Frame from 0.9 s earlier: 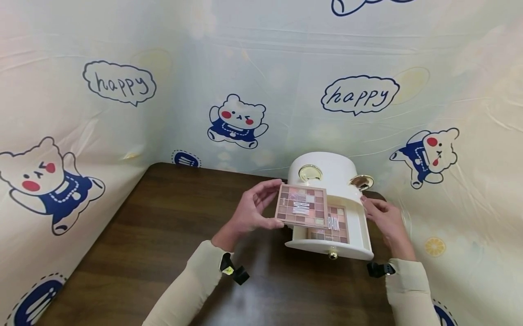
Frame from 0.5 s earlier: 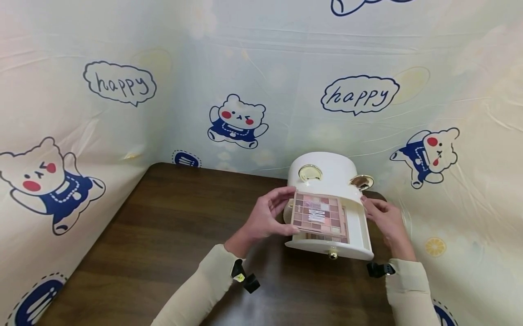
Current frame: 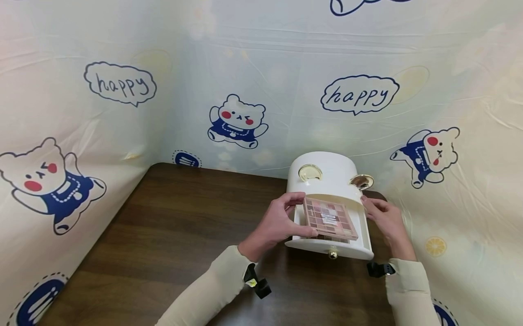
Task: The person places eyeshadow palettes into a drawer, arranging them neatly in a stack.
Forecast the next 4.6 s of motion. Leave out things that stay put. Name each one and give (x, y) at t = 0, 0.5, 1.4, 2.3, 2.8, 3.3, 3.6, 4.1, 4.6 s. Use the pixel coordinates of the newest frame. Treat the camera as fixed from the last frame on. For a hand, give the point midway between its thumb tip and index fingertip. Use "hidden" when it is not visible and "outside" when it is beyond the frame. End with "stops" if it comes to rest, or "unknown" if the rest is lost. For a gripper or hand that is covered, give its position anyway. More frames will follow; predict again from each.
left hand: (303, 212) (310, 213) (311, 214) (304, 217) (320, 254) (333, 274) (331, 271) (323, 257) (324, 254)

